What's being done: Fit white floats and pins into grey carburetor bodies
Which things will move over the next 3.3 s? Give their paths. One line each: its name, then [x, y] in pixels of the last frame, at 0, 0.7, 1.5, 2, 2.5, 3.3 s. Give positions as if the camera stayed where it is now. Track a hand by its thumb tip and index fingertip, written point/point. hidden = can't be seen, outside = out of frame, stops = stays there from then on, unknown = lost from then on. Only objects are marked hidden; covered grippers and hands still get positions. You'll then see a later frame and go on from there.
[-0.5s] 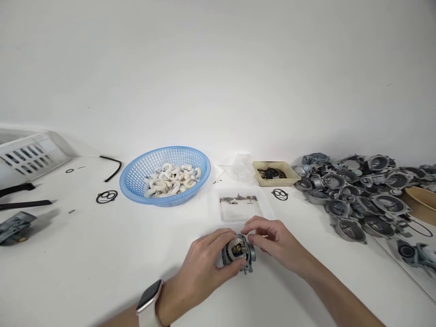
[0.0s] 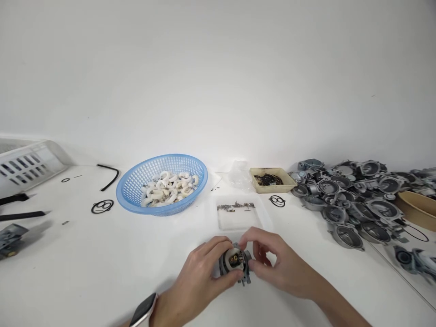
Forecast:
grey carburetor body: [236, 263] [235, 262] [235, 263] [236, 262] [236, 263] [368, 246]
white plastic float: [232, 261] [233, 262] [233, 261] [233, 260] [234, 261] [377, 245]
left hand: [237, 268]/[238, 250] [242, 282]/[237, 251] [238, 278]/[236, 254] [239, 278]/[237, 253] [241, 305]/[232, 239] [226, 274]/[228, 246]
right hand: [252, 262]/[240, 252] [251, 265]/[237, 256] [252, 268]/[238, 259] [251, 266]/[239, 258] [246, 283]/[231, 250] [378, 266]/[359, 248]

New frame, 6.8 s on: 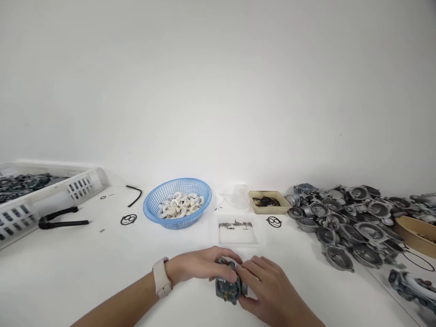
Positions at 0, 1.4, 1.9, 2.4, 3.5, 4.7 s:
grey carburetor body: [229, 282] [227, 278] [228, 276] [225, 276] stops
white plastic float: hidden hidden [192, 204] [225, 264] [221, 271] [223, 275]
left hand: [238, 281]/[245, 265] [223, 302]/[219, 272] [219, 289]/[218, 274] [219, 293]/[212, 279] [219, 297]/[219, 273] [222, 288]/[221, 268]
right hand: [246, 286]/[234, 276] [189, 211]/[190, 205] [194, 213]/[194, 214] [234, 275]/[226, 258] [230, 282]/[216, 265] [245, 226]/[240, 227]

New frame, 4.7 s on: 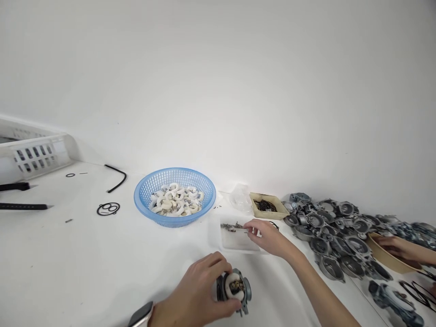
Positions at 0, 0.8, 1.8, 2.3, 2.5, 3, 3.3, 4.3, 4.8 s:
small metal pin: hidden hidden [247, 276] [247, 277] [247, 280] [248, 284] [249, 285] [245, 281] hidden
left hand: [232, 302]/[231, 279] [237, 312]/[233, 280] [233, 304]/[233, 283] [229, 296]/[240, 280] [235, 292]/[242, 275] [236, 294]/[244, 272] [235, 294]/[246, 271] [234, 296]/[238, 275] [235, 294]/[238, 273]
right hand: [251, 231]/[244, 230] [240, 231]/[239, 225] [248, 273]/[250, 278] [249, 281]/[248, 284] [249, 282]/[248, 285] [250, 285]/[248, 289] [251, 288]/[249, 291] [249, 280]/[249, 276] [250, 277]/[246, 274]

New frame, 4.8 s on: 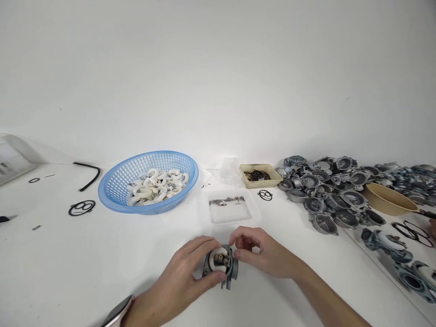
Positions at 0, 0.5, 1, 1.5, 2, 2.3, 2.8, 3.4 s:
left hand: [220, 269]/[223, 250] [220, 268]/[220, 251] [219, 267]/[218, 252] [217, 278]/[223, 247] stops
right hand: [234, 252]/[230, 250] [234, 256]/[227, 248] [234, 259]/[227, 253] [239, 270]/[229, 247] [236, 273]/[225, 259] [237, 274]/[224, 259] [238, 273]/[225, 260] [239, 273]/[223, 256]

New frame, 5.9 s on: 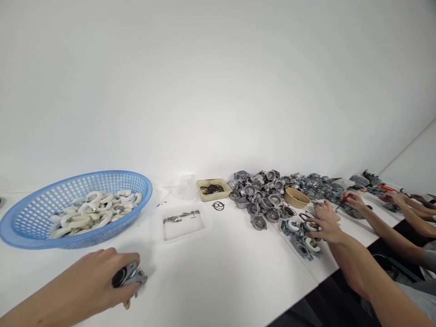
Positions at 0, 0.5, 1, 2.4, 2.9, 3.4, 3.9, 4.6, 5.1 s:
grey carburetor body: [129, 277] [125, 272] [121, 282] [171, 270] [170, 269] [172, 268] [169, 266] stops
white plastic float: hidden hidden hidden hidden [118, 207] [171, 262] [172, 248] [168, 258] [169, 259]
left hand: [135, 282]/[127, 289] [135, 274]/[125, 278] [112, 243]/[104, 269] [163, 296]/[165, 259] [162, 298]/[164, 263] [159, 293]/[166, 259] [165, 277]/[171, 244] [169, 269]/[173, 250] [171, 266]/[175, 249]

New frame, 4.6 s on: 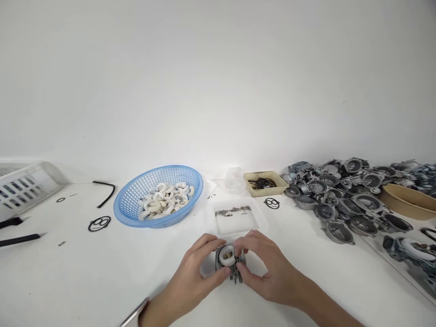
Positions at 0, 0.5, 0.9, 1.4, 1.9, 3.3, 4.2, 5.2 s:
grey carburetor body: [230, 262] [231, 262] [230, 263] [230, 263] [229, 266] [229, 265] [230, 267] [232, 272]
white plastic float: [228, 256] [227, 256] [228, 258] [227, 259] [227, 261] [228, 260] [230, 261] [230, 269]
left hand: [229, 266]/[230, 247] [231, 264]/[231, 245] [229, 269]/[233, 249] [229, 270]/[232, 249] [231, 273]/[233, 250] [231, 272]/[234, 249] [231, 274]/[233, 250] [227, 278]/[236, 255]
right hand: [243, 261]/[231, 248] [245, 245]/[236, 239] [244, 245]/[236, 243] [244, 219]/[238, 218] [242, 217]/[242, 210] [243, 219]/[242, 211] [238, 220]/[237, 213] [237, 253]/[239, 258]

